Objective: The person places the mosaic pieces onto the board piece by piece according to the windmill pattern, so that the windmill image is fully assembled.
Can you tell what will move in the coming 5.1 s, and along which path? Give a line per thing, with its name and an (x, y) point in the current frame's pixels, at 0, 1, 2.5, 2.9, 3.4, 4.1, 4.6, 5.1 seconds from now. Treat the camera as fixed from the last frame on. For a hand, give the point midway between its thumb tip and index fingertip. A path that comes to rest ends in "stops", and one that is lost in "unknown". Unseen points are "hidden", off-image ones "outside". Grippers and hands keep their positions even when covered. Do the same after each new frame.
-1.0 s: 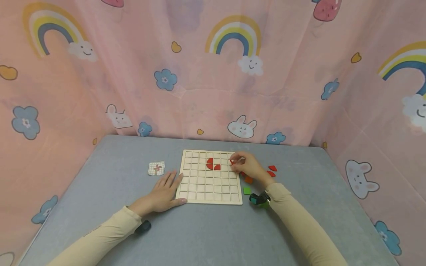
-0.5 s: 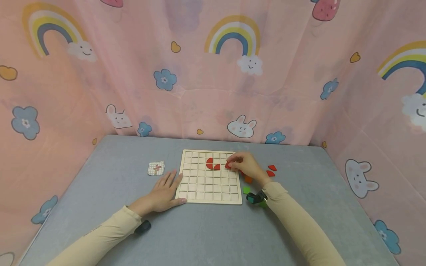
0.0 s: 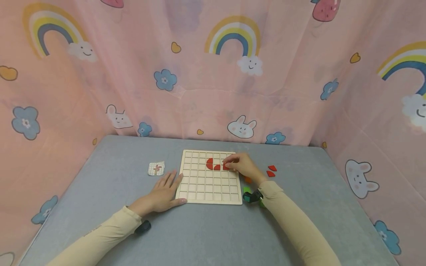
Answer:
right hand: (230, 163) (228, 165) (228, 165) (228, 165) (228, 164) (247, 160) (258, 164) (259, 167)

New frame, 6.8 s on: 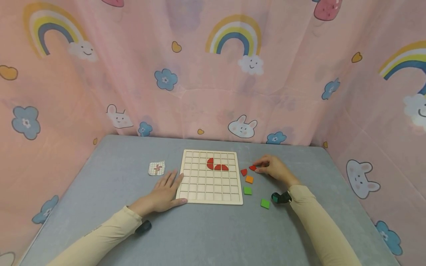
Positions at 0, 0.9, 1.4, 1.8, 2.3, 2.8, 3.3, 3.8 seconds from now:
red quarter-circle mosaic piece: (253, 168) (251, 167) (246, 167) (240, 166) (232, 168) (223, 170) (211, 171) (205, 171)
right hand: (260, 167) (258, 167) (253, 167) (247, 167) (239, 169) (229, 171) (217, 171) (213, 172)

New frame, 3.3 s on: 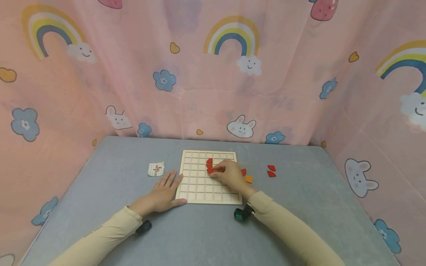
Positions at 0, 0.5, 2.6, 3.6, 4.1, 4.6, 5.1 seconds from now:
red quarter-circle mosaic piece: (210, 171) (204, 172) stops
right hand: (217, 172) (212, 172) (209, 172) (210, 171) (227, 166) (247, 165) (252, 167)

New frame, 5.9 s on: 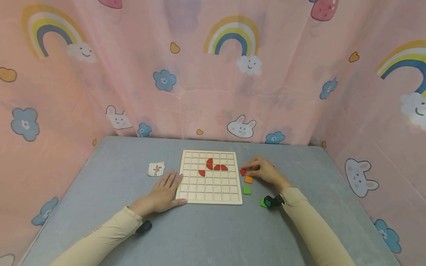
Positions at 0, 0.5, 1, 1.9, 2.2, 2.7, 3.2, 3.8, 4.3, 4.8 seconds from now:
red quarter-circle mosaic piece: (243, 171) (243, 171) (244, 171) (242, 171) (242, 171) (241, 171) (235, 171) (225, 172) (218, 172) (214, 172)
right hand: (249, 171) (248, 171) (248, 171) (247, 172) (248, 171) (246, 171) (240, 172) (231, 171) (223, 171) (219, 171)

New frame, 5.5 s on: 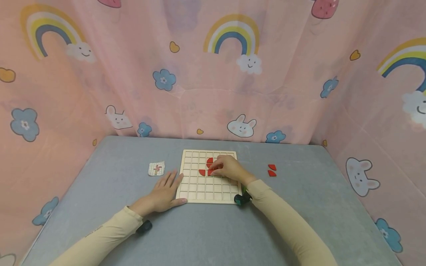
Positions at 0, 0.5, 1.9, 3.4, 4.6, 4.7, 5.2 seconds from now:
right hand: (215, 171) (214, 172) (220, 167) (278, 162) (279, 166) stops

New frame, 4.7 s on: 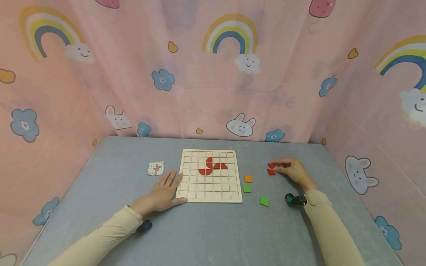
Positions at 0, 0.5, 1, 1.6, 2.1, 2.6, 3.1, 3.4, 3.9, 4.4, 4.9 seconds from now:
red quarter-circle mosaic piece: (272, 165) (271, 165) (271, 166) (268, 160) (252, 162) (236, 168) (226, 169) (224, 169) (221, 171) stops
right hand: (278, 165) (278, 165) (277, 166) (274, 161) (260, 161) (242, 164) (233, 166) (230, 168) (226, 167) (224, 169) (223, 172)

